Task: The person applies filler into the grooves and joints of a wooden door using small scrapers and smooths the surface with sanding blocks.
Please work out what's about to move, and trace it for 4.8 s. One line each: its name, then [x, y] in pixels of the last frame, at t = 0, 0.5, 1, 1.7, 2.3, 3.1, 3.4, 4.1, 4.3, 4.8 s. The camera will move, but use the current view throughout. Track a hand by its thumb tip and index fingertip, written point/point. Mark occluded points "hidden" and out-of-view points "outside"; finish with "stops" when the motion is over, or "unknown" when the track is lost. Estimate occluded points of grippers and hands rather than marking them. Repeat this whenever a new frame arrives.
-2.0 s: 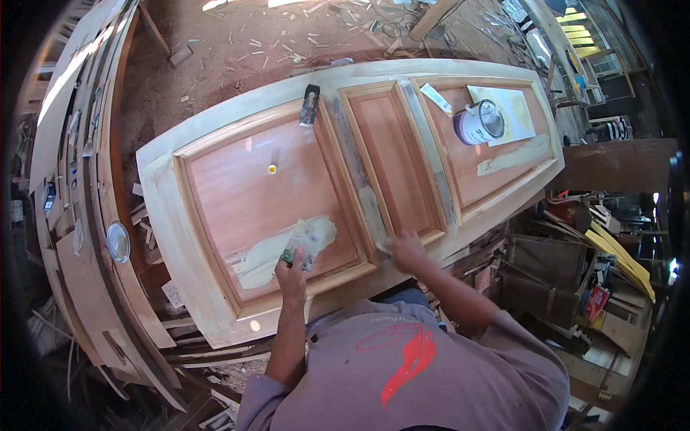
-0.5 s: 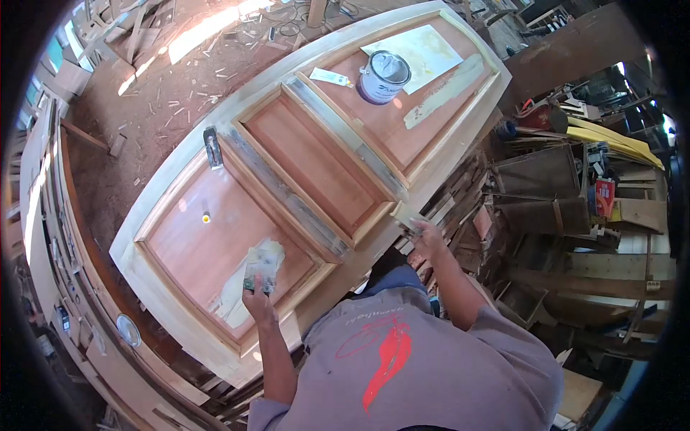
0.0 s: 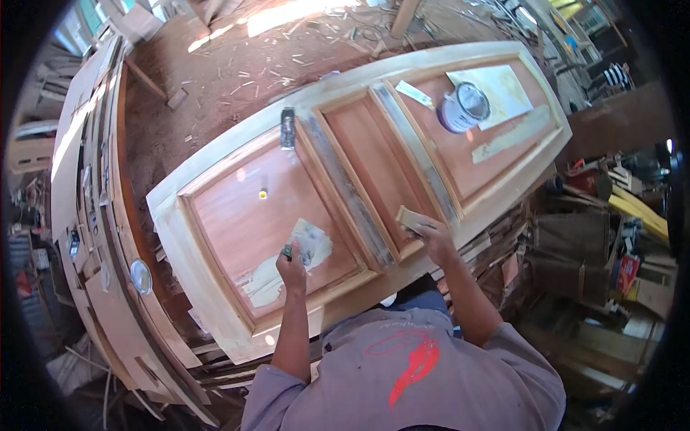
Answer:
wide scraper with green handle: [298, 241] [295, 202] stops
narrow filler-coated scraper: [413, 222] [314, 128] [322, 137] [329, 167] [301, 113] [342, 195] [362, 221] [313, 132] [327, 158] [369, 236]
left hand: [296, 242]/[300, 243] [292, 201]/[281, 204] stops
right hand: [417, 226]/[408, 218] [326, 137]/[310, 122] [327, 143]/[322, 139] [336, 174]/[332, 170] [309, 113]/[300, 111] [354, 204]/[347, 199] [371, 222]/[365, 220] [321, 137]/[321, 136] [335, 167]/[335, 165] [377, 247]/[368, 238]

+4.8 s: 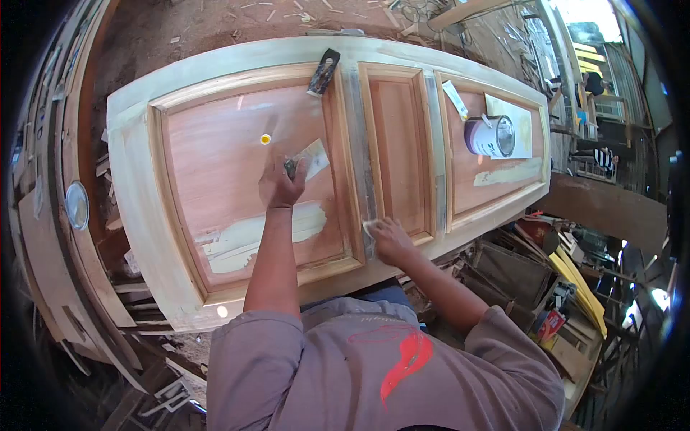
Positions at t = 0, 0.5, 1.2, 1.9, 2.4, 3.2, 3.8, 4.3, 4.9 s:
wide scraper with green handle: [307, 161] [309, 163] [304, 237] [375, 230] [317, 130] stops
narrow filler-coated scraper: [372, 226] [420, 243] [463, 210] [482, 218] [474, 125] [442, 131] [438, 100] [435, 76] [443, 163]
left hand: [304, 160]/[289, 163] [307, 161]/[292, 164] [303, 236]/[296, 241] [377, 236]/[369, 235] [315, 133]/[305, 143] [317, 127]/[305, 136] stops
right hand: [378, 242]/[371, 229] [423, 254]/[417, 240] [467, 216]/[465, 203] [484, 222]/[478, 212] [471, 134]/[469, 121] [447, 137]/[442, 137] [455, 197]/[448, 192] [442, 84]/[434, 80] [452, 174]/[446, 171]

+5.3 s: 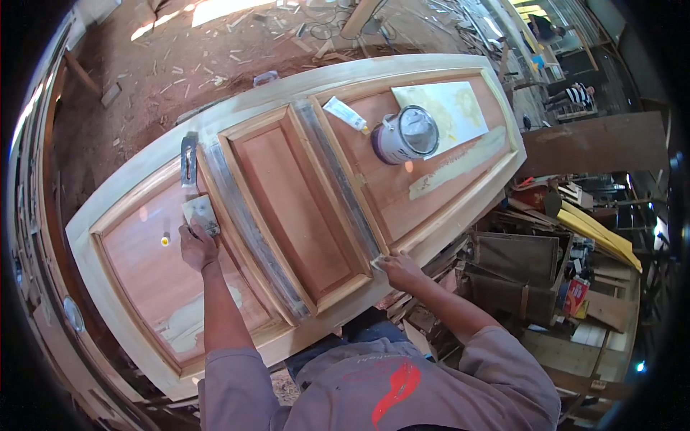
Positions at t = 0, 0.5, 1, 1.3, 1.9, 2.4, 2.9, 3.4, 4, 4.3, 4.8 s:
narrow filler-coated scraper: [379, 262] [408, 236] [357, 189] [343, 167] [307, 130] [295, 110] [295, 105] [302, 94] [293, 87] stops
right hand: [390, 272]/[380, 265] [409, 245]/[404, 234] [375, 185]/[358, 178] [350, 168]/[339, 160] [310, 134]/[308, 125] [299, 123]/[289, 108] [303, 117]/[291, 107] [310, 102]/[299, 94] [303, 94]/[291, 90] [309, 100]/[300, 96] [302, 89]/[294, 84]

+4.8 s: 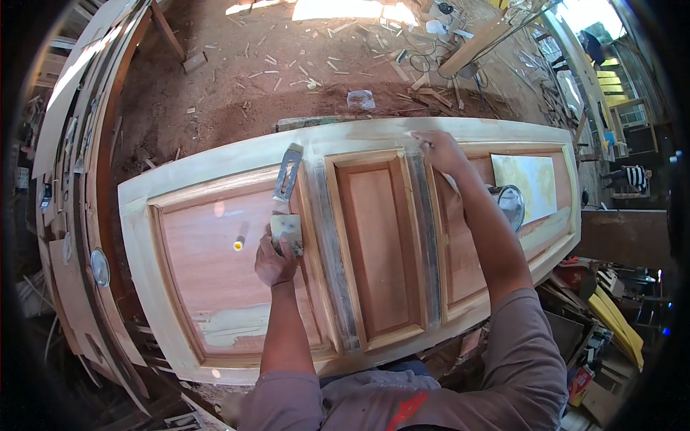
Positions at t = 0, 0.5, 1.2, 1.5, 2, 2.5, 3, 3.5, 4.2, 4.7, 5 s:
narrow filler-coated scraper: [418, 140] [415, 150] [408, 147] [414, 143] [406, 146] [407, 146] [400, 132] [423, 139] [413, 137] [409, 144] [417, 148]
right hand: [424, 142]/[417, 133] [416, 143]/[416, 145] [422, 149]/[408, 145] [425, 144]/[411, 141] [412, 146]/[412, 147] [414, 148]/[415, 149] [408, 142]/[403, 140] [430, 141]/[424, 142] [426, 143]/[418, 143] [421, 148]/[404, 142] [432, 152]/[416, 147]

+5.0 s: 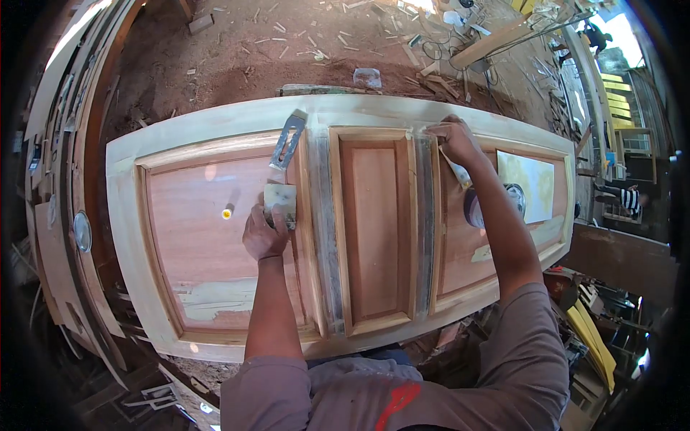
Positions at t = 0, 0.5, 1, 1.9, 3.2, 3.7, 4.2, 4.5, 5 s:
narrow filler-coated scraper: [428, 131] [426, 190] [384, 201] [392, 186] [317, 166] [333, 174] [339, 196] [331, 191] [347, 195]
right hand: [443, 137]/[427, 130] [432, 197]/[436, 170] [396, 192]/[406, 160] [397, 169]/[419, 133] [334, 157]/[343, 141] [350, 167]/[342, 140] [348, 177]/[357, 142] [341, 173]/[352, 139] [351, 179]/[345, 153]

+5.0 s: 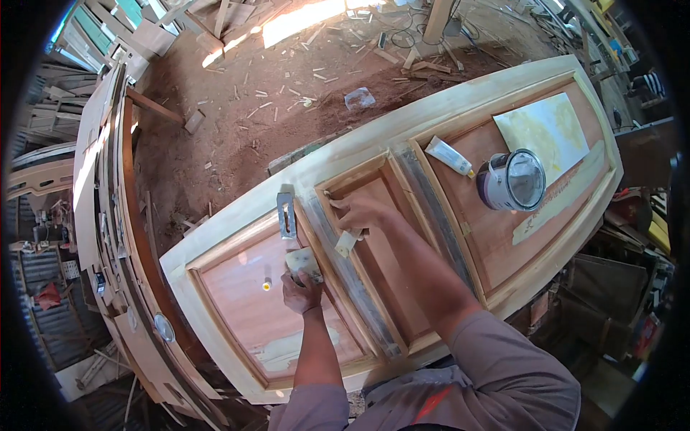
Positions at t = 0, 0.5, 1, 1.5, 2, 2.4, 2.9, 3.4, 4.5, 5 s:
narrow filler-coated scraper: [348, 241] [322, 232] [311, 236] [323, 230] [309, 242] [345, 247] [339, 242] [341, 232] [329, 237] [319, 225]
right hand: [343, 228]/[335, 204] [328, 221]/[332, 194] [319, 226]/[311, 195] [330, 223]/[329, 198] [316, 231]/[312, 197] [351, 239]/[350, 208] [339, 231]/[334, 201] [345, 223]/[339, 196] [334, 231]/[331, 202] [325, 216]/[323, 197]

